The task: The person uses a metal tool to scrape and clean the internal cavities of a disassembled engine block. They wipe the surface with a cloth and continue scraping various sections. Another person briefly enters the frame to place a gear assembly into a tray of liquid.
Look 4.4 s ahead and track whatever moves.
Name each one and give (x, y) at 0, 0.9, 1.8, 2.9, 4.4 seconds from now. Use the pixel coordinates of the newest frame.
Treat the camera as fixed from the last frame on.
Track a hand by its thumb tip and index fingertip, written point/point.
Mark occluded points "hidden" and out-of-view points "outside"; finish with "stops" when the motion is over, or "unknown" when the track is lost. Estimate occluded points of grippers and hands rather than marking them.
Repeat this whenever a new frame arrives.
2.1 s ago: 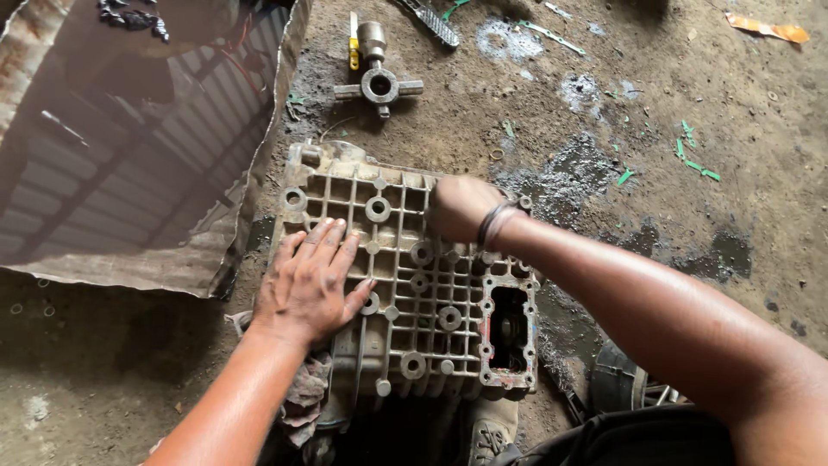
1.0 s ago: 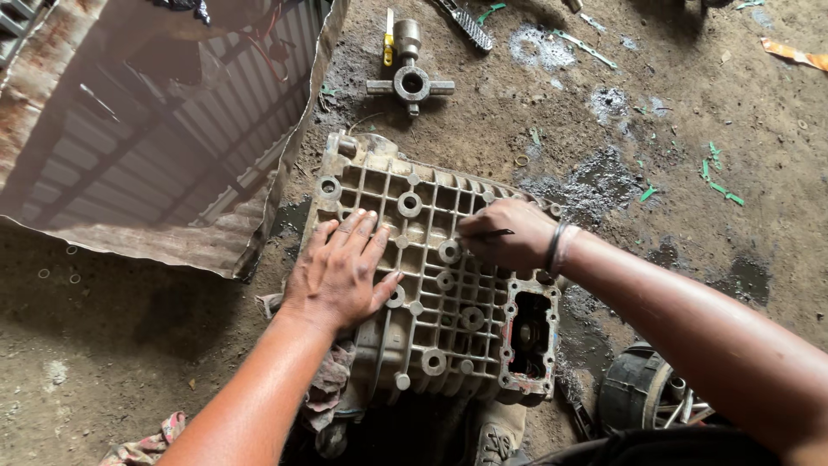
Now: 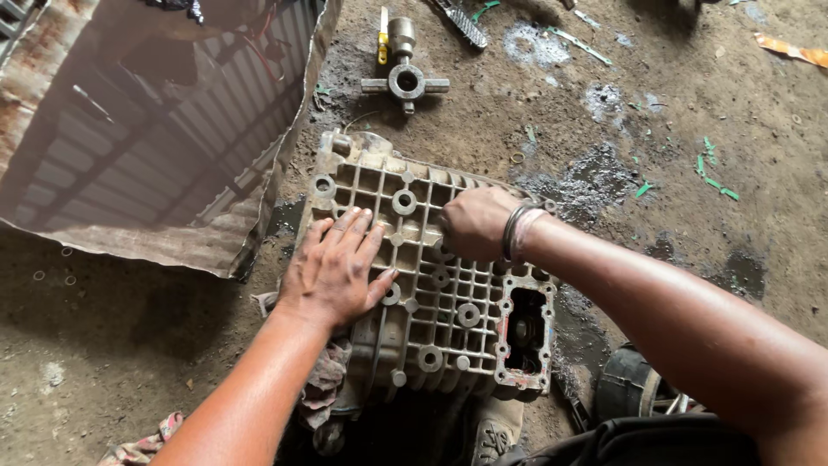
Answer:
thin dark metal scraper: (445, 230) (477, 202) (456, 208) (494, 179) (484, 214)
left hand: (393, 272)/(374, 221) (394, 271)/(375, 220) (390, 270)/(380, 217) (388, 269)/(378, 218) (410, 249)/(380, 217)
right hand: (454, 219)/(477, 231) (455, 225)/(463, 238) (457, 228)/(471, 240) (461, 193)/(465, 204) (482, 226)/(485, 227)

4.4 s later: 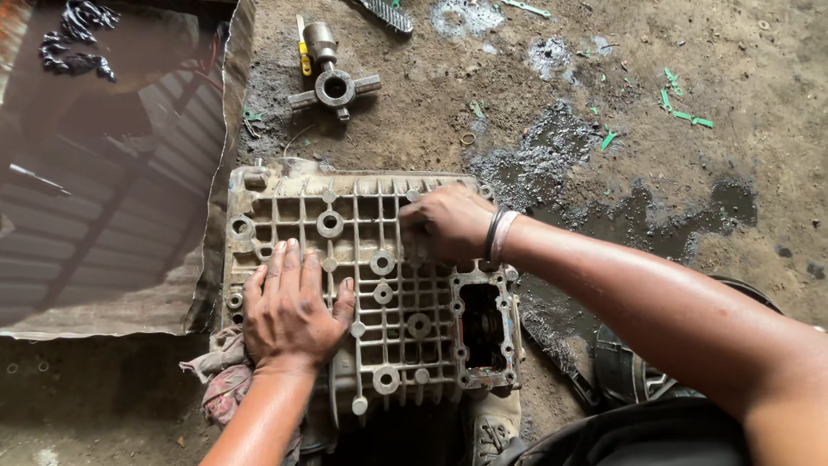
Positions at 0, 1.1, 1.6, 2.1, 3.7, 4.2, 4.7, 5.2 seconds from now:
right hand: (417, 237)/(421, 237) (402, 266)/(397, 248) (410, 258)/(398, 238) (420, 253)/(400, 239) (420, 225)/(410, 226) unknown

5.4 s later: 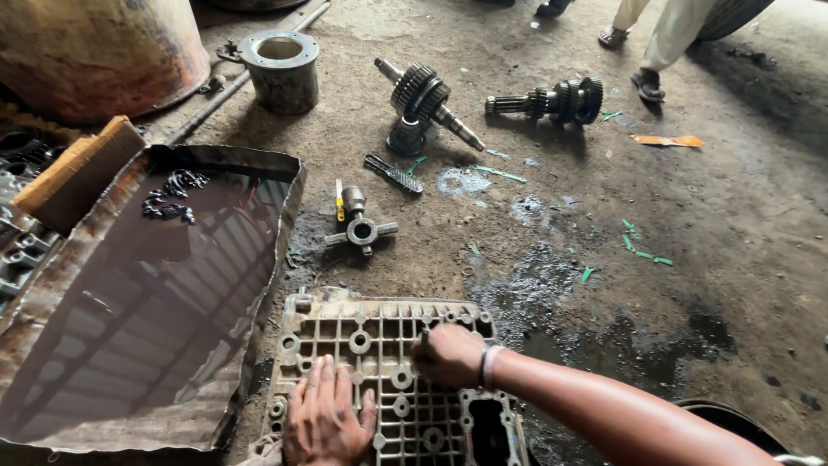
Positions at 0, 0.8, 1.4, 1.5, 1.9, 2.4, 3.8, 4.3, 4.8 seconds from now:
thin dark metal scraper: (424, 340) hidden hidden hidden (442, 330) (430, 332) hidden (427, 334) (421, 308)
right hand: (417, 360)/(426, 360) (441, 304)/(433, 302) (571, 309)/(594, 313) (521, 297)/(534, 306) (433, 344)/(433, 340) (431, 336)/(449, 344) (425, 347)/(430, 349) (423, 351)/(431, 355) (422, 335)/(432, 349)

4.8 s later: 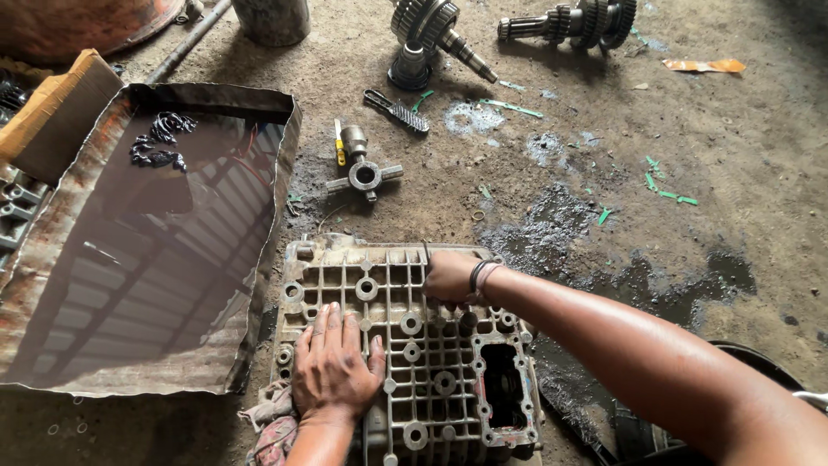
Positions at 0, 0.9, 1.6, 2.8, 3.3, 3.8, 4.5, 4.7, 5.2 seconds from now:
thin dark metal scraper: (428, 261) hidden (415, 281) hidden (414, 285) (441, 275) (481, 282) (490, 276) (473, 289)
left hand: (373, 339)/(346, 312) (374, 336)/(347, 311) (373, 335)/(347, 310) (372, 335)/(347, 309) (371, 337)/(346, 308) (369, 335)/(346, 307) (367, 329)/(345, 306) (373, 333)/(349, 304) (370, 393)/(348, 345)
right hand: (430, 288)/(440, 302) (425, 307)/(437, 317) (425, 301)/(441, 311) (426, 292)/(440, 302) (436, 290)/(447, 301) (428, 294)/(441, 297) (457, 299)/(476, 302) (474, 291)/(496, 290) (453, 277)/(455, 297)

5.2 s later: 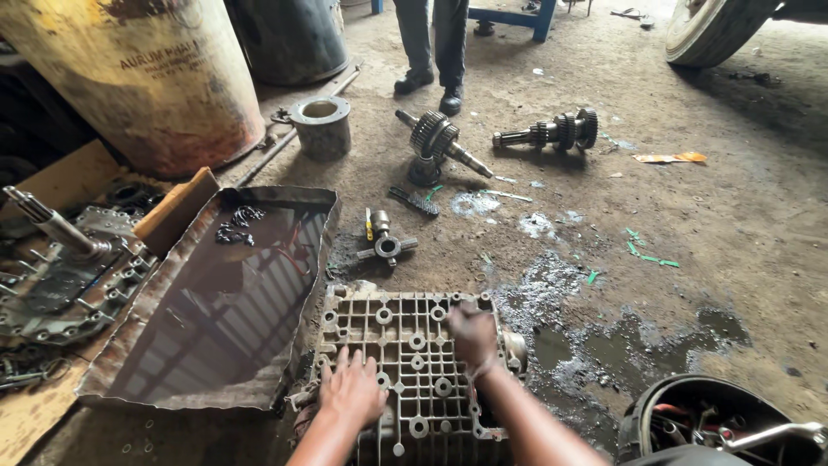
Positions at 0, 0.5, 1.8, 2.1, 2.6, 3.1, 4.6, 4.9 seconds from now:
thin dark metal scraper: (463, 312) (448, 344) (436, 361) (436, 361) (436, 362) (438, 362) (462, 311) (459, 301)
dirty pinkish cloth rag: (305, 408) (305, 408) hidden (335, 392) (353, 338) (382, 351) (406, 383) (406, 376)
left hand: (383, 393)/(367, 358) (389, 391)/(372, 385) (350, 410)/(326, 373) (326, 381)/(324, 362) (338, 295)/(315, 282) (398, 371)/(381, 329) (411, 374)/(397, 363) (411, 369)/(396, 355)
right hand: (447, 302)/(450, 319) (426, 341)/(432, 345) (417, 353)/(425, 357) (417, 353)/(425, 358) (416, 354)/(425, 360) (417, 351)/(424, 355) (446, 310)/(441, 313) (439, 302)/(440, 305)

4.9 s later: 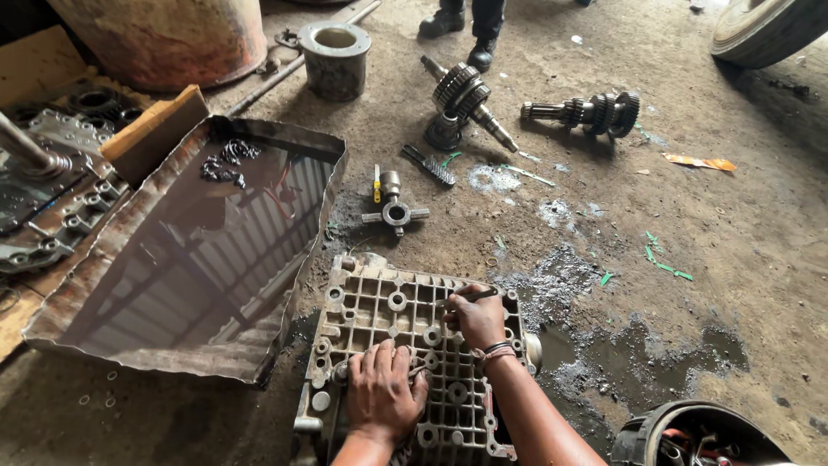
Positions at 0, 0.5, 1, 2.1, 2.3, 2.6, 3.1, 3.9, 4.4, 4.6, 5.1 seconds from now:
thin dark metal scraper: (475, 296) (471, 292) (471, 293) (471, 326) (460, 333) (489, 315) (471, 306) (464, 278) (449, 285) (451, 283) (443, 286)
left hand: (417, 370)/(400, 351) (418, 368)/(400, 349) (419, 369)/(400, 348) (404, 346)/(397, 345) (419, 343)/(409, 335) (413, 359)/(406, 361) (407, 373)/(395, 364) (418, 378)/(401, 365) stops
right hand: (453, 295)/(453, 298) (450, 293)/(449, 297) (451, 295)/(448, 297) (444, 329)/(446, 330) (439, 341)/(436, 340) (464, 321)/(464, 323) (464, 304)/(459, 309) (464, 274)/(462, 275) (450, 276)/(449, 278) (453, 276)/(451, 278) (443, 280)/(441, 283)

